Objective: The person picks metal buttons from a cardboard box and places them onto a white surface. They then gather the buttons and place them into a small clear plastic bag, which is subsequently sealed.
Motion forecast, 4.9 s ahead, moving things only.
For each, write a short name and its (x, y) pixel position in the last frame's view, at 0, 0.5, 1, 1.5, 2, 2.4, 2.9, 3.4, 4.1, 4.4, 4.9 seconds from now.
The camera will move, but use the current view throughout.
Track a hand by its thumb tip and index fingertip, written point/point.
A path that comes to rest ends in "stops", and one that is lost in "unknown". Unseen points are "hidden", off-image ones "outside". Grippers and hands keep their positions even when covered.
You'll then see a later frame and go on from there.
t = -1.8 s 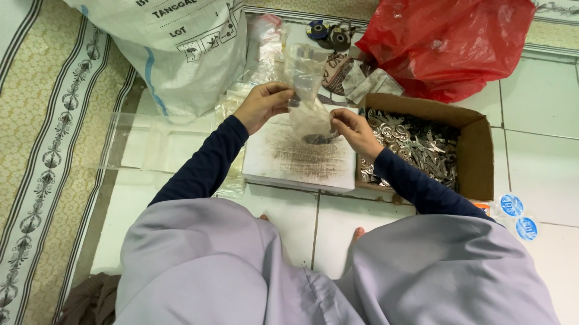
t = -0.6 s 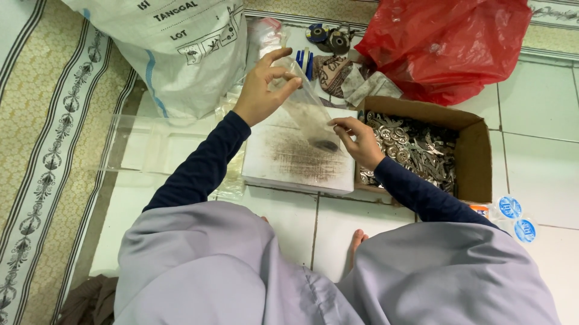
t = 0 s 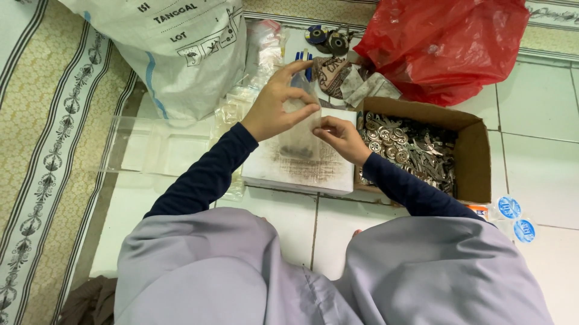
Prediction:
clear plastic bag with metal buttons: (301, 119) (314, 110) (314, 118) (313, 125) (320, 135) (319, 135) (325, 126) (304, 141) (317, 149) (317, 143) (327, 134)
left hand: (318, 107)/(315, 108) (310, 138)/(310, 121) (302, 122)/(302, 117) (302, 140)/(304, 119) (318, 158)/(319, 150) (313, 155)/(314, 147) (303, 165)/(301, 157) (277, 173)/(277, 168) (289, 175)/(287, 173) (293, 166)/(291, 166) (310, 155)/(314, 153)
right hand: (314, 132)/(311, 132) (330, 124)/(326, 123) (333, 120)/(331, 111) (319, 133)/(316, 133) (312, 145)/(303, 137) (329, 120)/(318, 116) (354, 95)/(350, 90) (360, 97)/(357, 90) (336, 109)/(336, 108) (343, 90)/(344, 107) (333, 91)/(328, 87)

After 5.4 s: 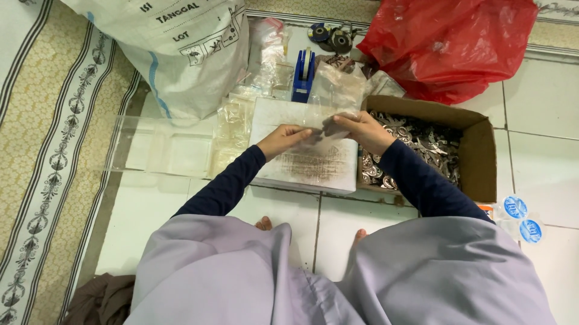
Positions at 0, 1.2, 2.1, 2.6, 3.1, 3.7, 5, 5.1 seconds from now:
clear plastic bag with metal buttons: (331, 108) (322, 126) (324, 130) (317, 131) (319, 125) (327, 122) (311, 134) (315, 138)
left hand: (314, 131)/(320, 131) (311, 106)/(312, 111) (309, 120)/(308, 116) (299, 115)/(299, 119) (306, 105)/(304, 107) (295, 103)/(283, 86) (316, 114)/(317, 113) (315, 126)/(318, 112)
right hand: (333, 119)/(323, 120) (347, 113)/(355, 107) (348, 113)/(343, 108) (342, 111)/(343, 96) (352, 104)/(343, 99) (356, 102)/(349, 88) (332, 129)/(328, 121) (337, 124)/(331, 118)

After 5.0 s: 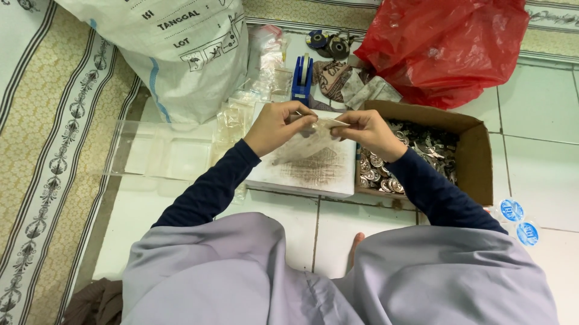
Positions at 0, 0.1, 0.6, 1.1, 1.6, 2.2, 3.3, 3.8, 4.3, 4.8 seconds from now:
clear plastic bag with metal buttons: (310, 137) (314, 141) (323, 138) (322, 134) (324, 128) (317, 139) (321, 137) (322, 129) (317, 140) (320, 131)
left hand: (316, 118)/(316, 117) (314, 130)/(317, 116) (306, 120)/(308, 117) (300, 126)/(302, 126) (310, 118)/(311, 109) (307, 131)/(309, 127) (313, 134)/(316, 125) (316, 119)/(316, 113) (316, 134)/(316, 127) (314, 122)/(317, 116)
right hand: (331, 133)/(327, 125) (336, 127)/(330, 122) (353, 119)/(342, 118) (355, 126)/(340, 119) (350, 113)/(348, 105) (357, 125)/(337, 121) (343, 126)/(333, 120) (340, 118)/(338, 112) (338, 130)/(328, 126) (334, 122)/(336, 114)

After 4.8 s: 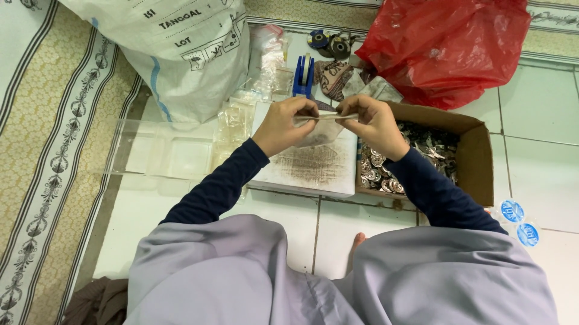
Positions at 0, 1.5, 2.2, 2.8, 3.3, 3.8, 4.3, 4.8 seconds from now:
left hand: (316, 121)/(319, 114) (322, 123)/(330, 113) (315, 113)/(322, 124) (313, 108)/(311, 127) (321, 121)/(325, 115) (320, 121)/(321, 116) (318, 117)/(319, 116) (314, 151)/(315, 144)
right hand: (335, 120)/(338, 112) (336, 117)/(334, 106) (341, 118)/(322, 118) (328, 118)/(324, 109) (331, 118)/(322, 109) (327, 130)/(324, 104) (337, 114)/(333, 89) (328, 123)/(326, 116)

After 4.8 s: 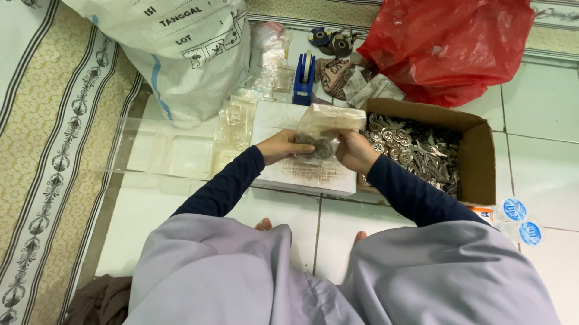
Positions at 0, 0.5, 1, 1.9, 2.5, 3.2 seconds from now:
clear plastic bag with metal buttons: (326, 135) (308, 146) (318, 139) stops
left hand: (315, 150)/(315, 143) (286, 154)/(282, 138) (305, 166)/(296, 143) (306, 160)/(296, 140) (303, 163)/(293, 143) (300, 157)/(295, 140)
right hand: (329, 122)/(327, 115) (316, 140)/(320, 148) (296, 155)/(292, 139) (298, 147)/(297, 128) (315, 136)/(317, 120) (297, 149)/(291, 133)

